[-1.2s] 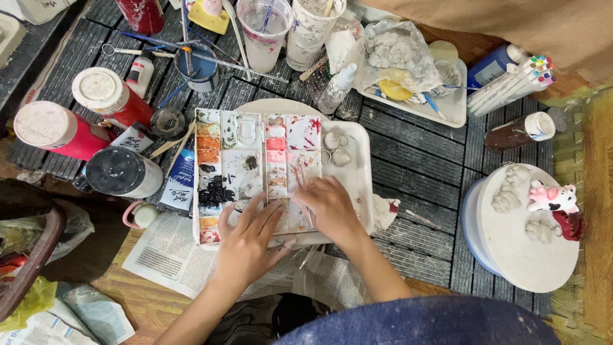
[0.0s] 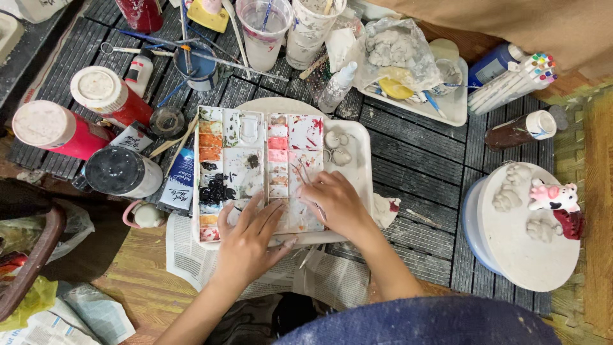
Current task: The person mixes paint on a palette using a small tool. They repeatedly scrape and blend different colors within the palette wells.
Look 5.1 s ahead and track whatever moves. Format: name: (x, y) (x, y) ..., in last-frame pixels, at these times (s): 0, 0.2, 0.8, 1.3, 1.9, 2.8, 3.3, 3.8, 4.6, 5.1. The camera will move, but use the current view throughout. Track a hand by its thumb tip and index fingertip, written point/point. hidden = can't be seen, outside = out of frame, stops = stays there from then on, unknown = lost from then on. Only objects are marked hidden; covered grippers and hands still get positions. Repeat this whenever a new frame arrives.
small white sculpting tool: (312, 192) (304, 186) (319, 188) (306, 191) (319, 192) (356, 203) (374, 201) (322, 190) (309, 208) (311, 204)
left hand: (292, 238)/(278, 210) (291, 240)/(278, 210) (292, 239)/(277, 209) (291, 238)/(277, 208) (291, 237)/(277, 208) (289, 237)/(277, 208) (291, 235)/(278, 208) (295, 237)/(275, 197) stops
right hand: (304, 201)/(304, 196) (306, 197)/(301, 190) (313, 194)/(314, 192) (307, 195)/(301, 194) (311, 197)/(313, 194) (344, 193)/(349, 192) (364, 203)/(358, 184) (308, 191)/(310, 182) (299, 203)/(306, 197) (302, 201)/(307, 195)

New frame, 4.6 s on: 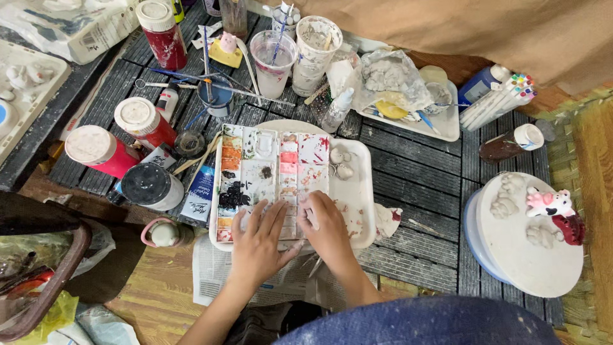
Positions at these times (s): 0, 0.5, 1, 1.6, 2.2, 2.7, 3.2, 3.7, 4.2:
small white sculpting tool: (310, 214) (313, 210) (320, 208) (323, 200) (333, 190) (320, 193) (311, 183) (313, 171) (316, 168)
left hand: (299, 243)/(281, 206) (300, 244)/(282, 205) (300, 244)/(281, 205) (301, 243)/(282, 205) (283, 208)/(285, 195) (286, 193)/(283, 187) (286, 215)/(279, 196) (287, 218)/(281, 196) (289, 210)/(287, 192)
right hand: (301, 210)/(307, 203) (305, 207)/(308, 201) (308, 206)/(314, 200) (311, 205)/(313, 195) (319, 187)/(321, 182) (314, 196)/(311, 184) (310, 189)/(303, 184) (308, 178)/(306, 174) (309, 177)/(313, 169)

